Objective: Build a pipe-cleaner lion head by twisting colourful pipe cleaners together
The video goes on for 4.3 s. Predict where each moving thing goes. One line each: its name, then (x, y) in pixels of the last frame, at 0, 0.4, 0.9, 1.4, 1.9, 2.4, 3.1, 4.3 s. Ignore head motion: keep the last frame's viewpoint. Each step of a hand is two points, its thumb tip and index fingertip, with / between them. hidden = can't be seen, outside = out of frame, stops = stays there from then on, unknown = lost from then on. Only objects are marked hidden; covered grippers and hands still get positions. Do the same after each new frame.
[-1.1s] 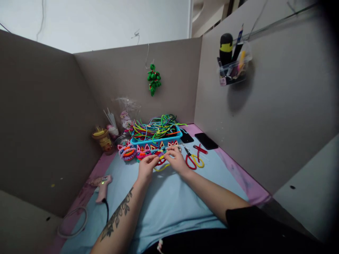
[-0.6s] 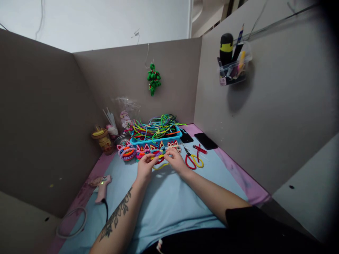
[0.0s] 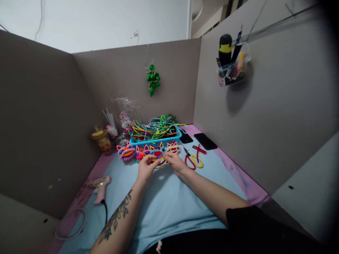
left hand: (159, 161)/(156, 158) (160, 161)/(157, 159) (160, 160)/(156, 158) (159, 160)/(156, 156) (157, 160)/(157, 155) (159, 162)/(158, 160) (160, 164)/(161, 166) (161, 164)/(162, 166)
right hand: (163, 154)/(162, 159) (164, 155)/(165, 158) (164, 157)/(164, 159) (164, 154)/(165, 156) (168, 156)/(168, 157) (168, 154)/(169, 157) (164, 161)/(162, 161) (163, 162)/(162, 162)

